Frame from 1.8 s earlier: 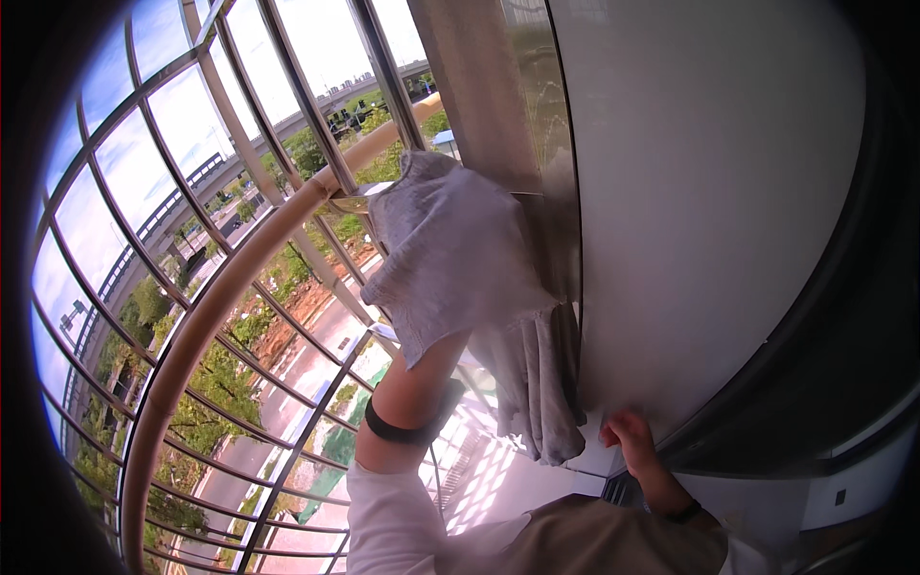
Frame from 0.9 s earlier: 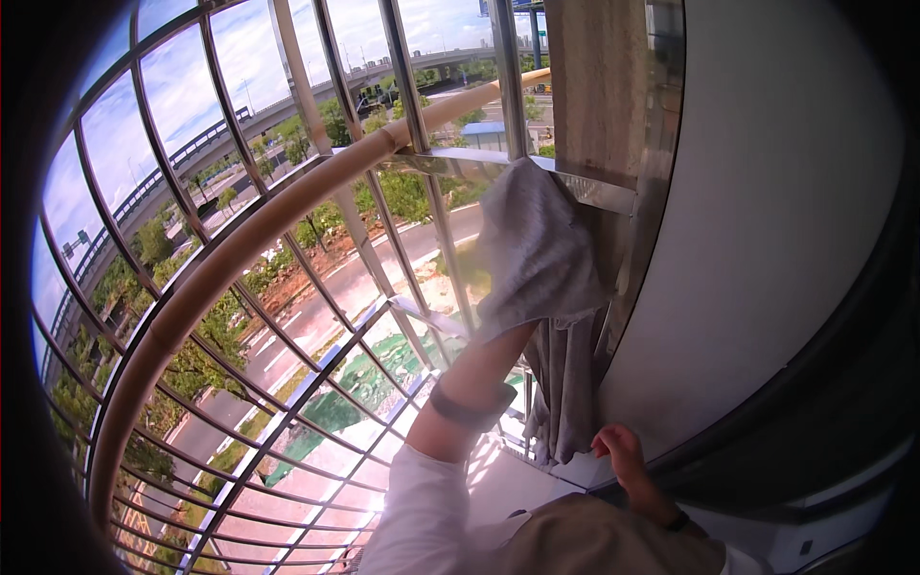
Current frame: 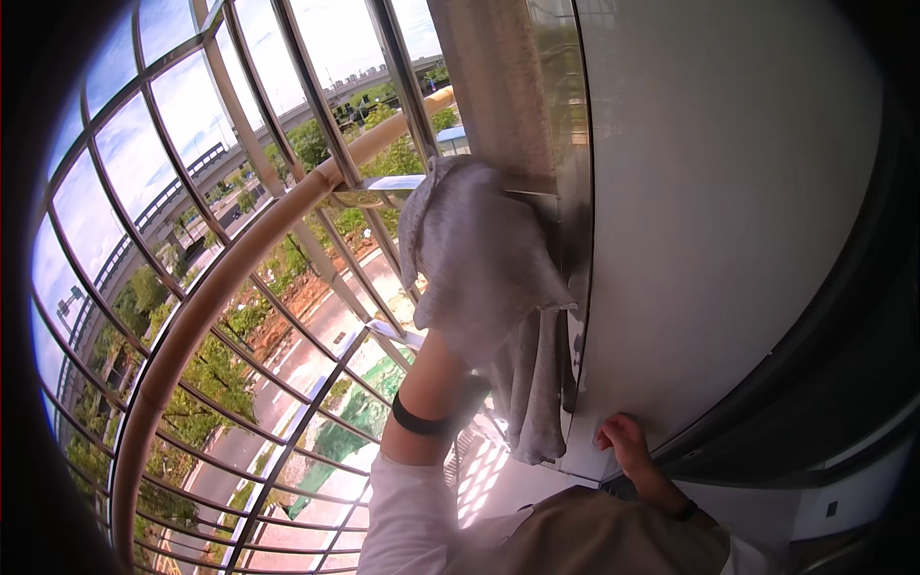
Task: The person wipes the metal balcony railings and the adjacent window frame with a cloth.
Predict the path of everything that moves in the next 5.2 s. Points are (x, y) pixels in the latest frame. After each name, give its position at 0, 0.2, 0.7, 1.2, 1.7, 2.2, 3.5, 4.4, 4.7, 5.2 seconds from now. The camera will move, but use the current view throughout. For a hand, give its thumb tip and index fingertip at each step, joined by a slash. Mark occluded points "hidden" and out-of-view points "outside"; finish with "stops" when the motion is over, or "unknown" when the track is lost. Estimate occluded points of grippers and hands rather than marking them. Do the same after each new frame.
gray cloth: (489, 273) (499, 275) (520, 286) (517, 334) (502, 391) (478, 432) (570, 424) (461, 439) (418, 434) (430, 369)
left hand: (508, 221)/(493, 188) (522, 227)/(512, 198) (548, 217)/(551, 202) (542, 299)/(542, 277) (481, 367)/(477, 350) (466, 455)/(470, 411) (541, 454)/(561, 410) (486, 441)/(490, 421) (419, 394)/(417, 378) (429, 331)/(432, 333)

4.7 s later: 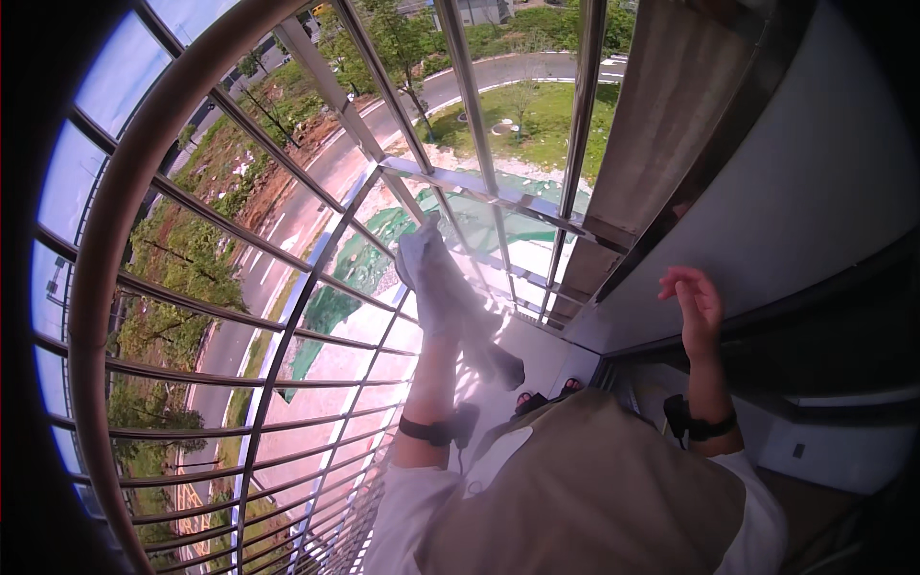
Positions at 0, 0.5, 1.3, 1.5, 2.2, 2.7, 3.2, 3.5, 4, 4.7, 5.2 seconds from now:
gray cloth: (448, 295) (451, 218) (483, 276) (498, 311) (454, 204) (342, 120) (248, 68) (254, 42) (274, 59) (273, 62) (332, 154)
left hand: (451, 244)/(447, 225) (451, 173)/(453, 176) (486, 256)/(489, 236) (508, 300)/(509, 264) (250, 281)/(228, 266) (244, 182)/(236, 175) (242, 218)/(226, 217) (224, 208)/(239, 220) (241, 203)/(250, 214) (247, 203)/(233, 201) (224, 204)/(215, 201)
right hand: (677, 285)/(670, 271) (683, 318)/(675, 310) (581, 292)/(569, 288) (514, 316)/(496, 310) (434, 187)/(427, 167) (276, 39)/(288, 9) unknown

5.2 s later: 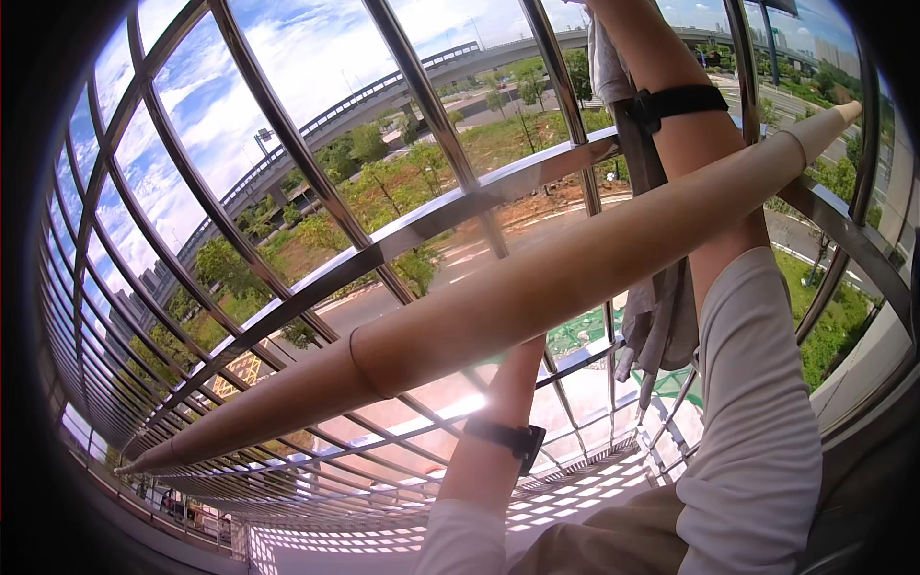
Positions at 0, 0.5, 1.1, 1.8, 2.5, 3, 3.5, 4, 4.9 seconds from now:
gray cloth: (654, 302) (663, 285) (664, 300) (683, 443) (655, 354) (658, 340) (670, 321) (663, 358) (659, 441)
left hand: (526, 265)/(515, 252) (524, 259)/(523, 276) (528, 258)/(526, 269) (529, 247)/(531, 263) (521, 255)/(522, 272) (528, 252)/(526, 267) (538, 248)/(535, 269) (536, 249)/(535, 267) (534, 246)/(532, 263)
right hand: outside (631, 47)/(630, 17) (672, 177)/(677, 156) (703, 404)/(703, 383) (670, 165)/(677, 150) (663, 211)/(681, 206) (673, 133)/(690, 126) (677, 279)/(689, 279) (678, 424)/(679, 409)

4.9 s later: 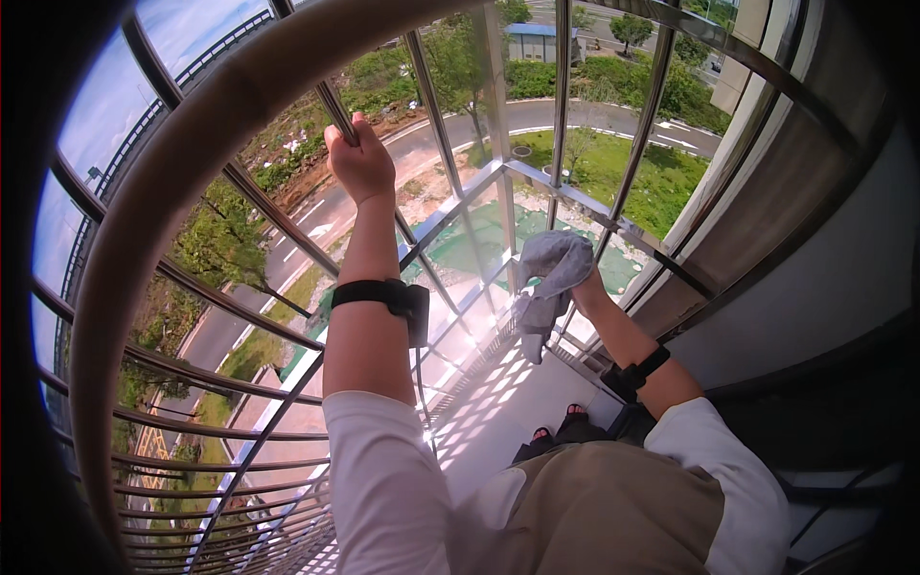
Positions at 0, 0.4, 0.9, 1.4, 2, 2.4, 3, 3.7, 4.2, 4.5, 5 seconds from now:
gray cloth: (549, 276) (590, 299) (643, 261) (601, 266) (482, 375) (482, 364) (495, 368) (550, 372) (575, 376) (581, 351) (648, 335)
left hand: (360, 115)/(362, 134) (444, 245)/(423, 227) (528, 390)/(530, 379) (469, 332)/(479, 327) (493, 350)/(492, 330) (382, 398)/(419, 392) (442, 377)/(475, 355) (505, 372)/(500, 355) (605, 381)/(605, 353) (572, 337)/(573, 324) (620, 320)/(628, 306)
right hand: (561, 252)/(554, 240) (611, 267)/(576, 266) (691, 218)/(672, 208) (617, 235)/(608, 223) (523, 383)/(526, 329) (535, 345)/(508, 341) (552, 344)/(535, 330) (589, 340)/(559, 342) (614, 345)/(626, 327) (647, 367)/(644, 363) (704, 351)/(686, 316)

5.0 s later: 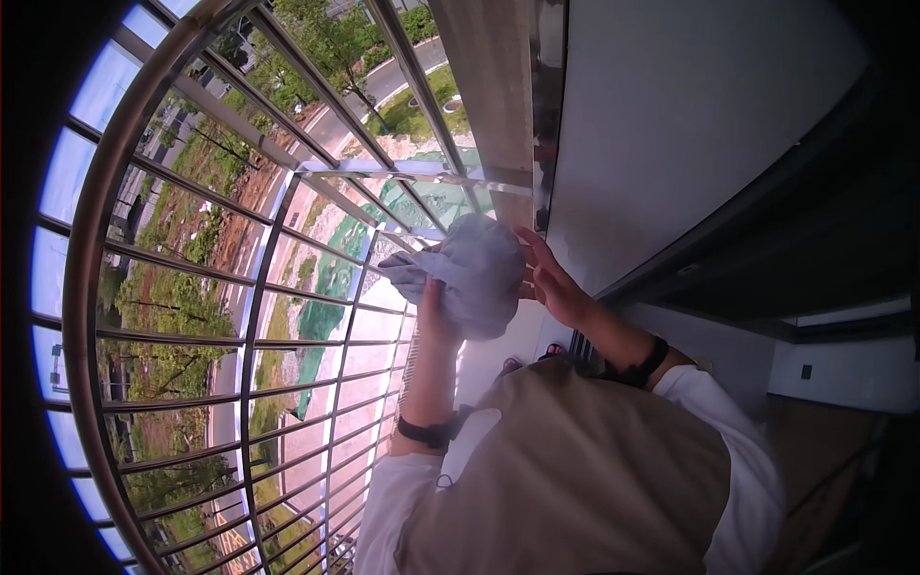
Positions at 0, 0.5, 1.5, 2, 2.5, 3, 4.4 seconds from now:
gray cloth: (469, 273) (506, 270) (487, 248) (489, 234) (505, 239) (498, 267) (524, 314)
left hand: (427, 274)/(446, 249) (466, 281)/(460, 284) (494, 232)/(481, 206) (490, 214)/(475, 181) (510, 219)/(510, 185) (516, 218)/(521, 196) (505, 279)/(503, 274)
right hand: (534, 268)/(518, 230) (541, 246)/(524, 243) (506, 226)/(482, 244) (489, 226)/(471, 235) (500, 230)/(486, 236) (509, 253)/(492, 258) (533, 306)/(526, 313)

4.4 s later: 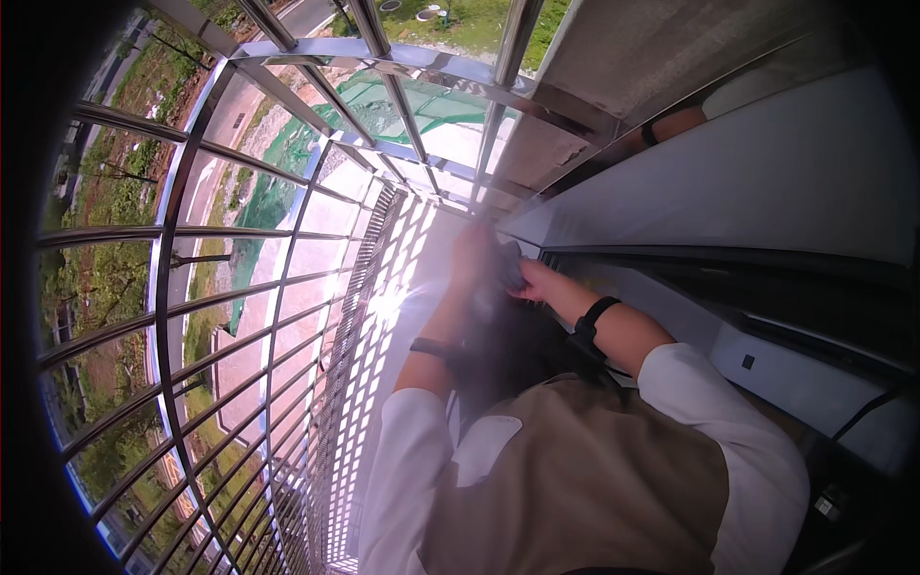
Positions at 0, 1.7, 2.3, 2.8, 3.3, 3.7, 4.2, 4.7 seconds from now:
gray cloth: (503, 266) (491, 241) (502, 277) (505, 271) (488, 223) (482, 229) (479, 236) (484, 237)
left hand: (490, 224)/(487, 216) (522, 231)/(530, 206) (487, 263)/(474, 262) (491, 277)/(494, 275) (519, 211)/(519, 205) (522, 206)/(524, 197) (522, 211)/(525, 207) (527, 209)/(531, 199)
right hand: (511, 256)/(501, 262) (503, 257)/(499, 257) (509, 278)/(510, 279) (530, 263)/(527, 266) (504, 227)/(496, 229) (507, 228)/(497, 230) (506, 232)/(495, 235) (512, 238)/(500, 241)

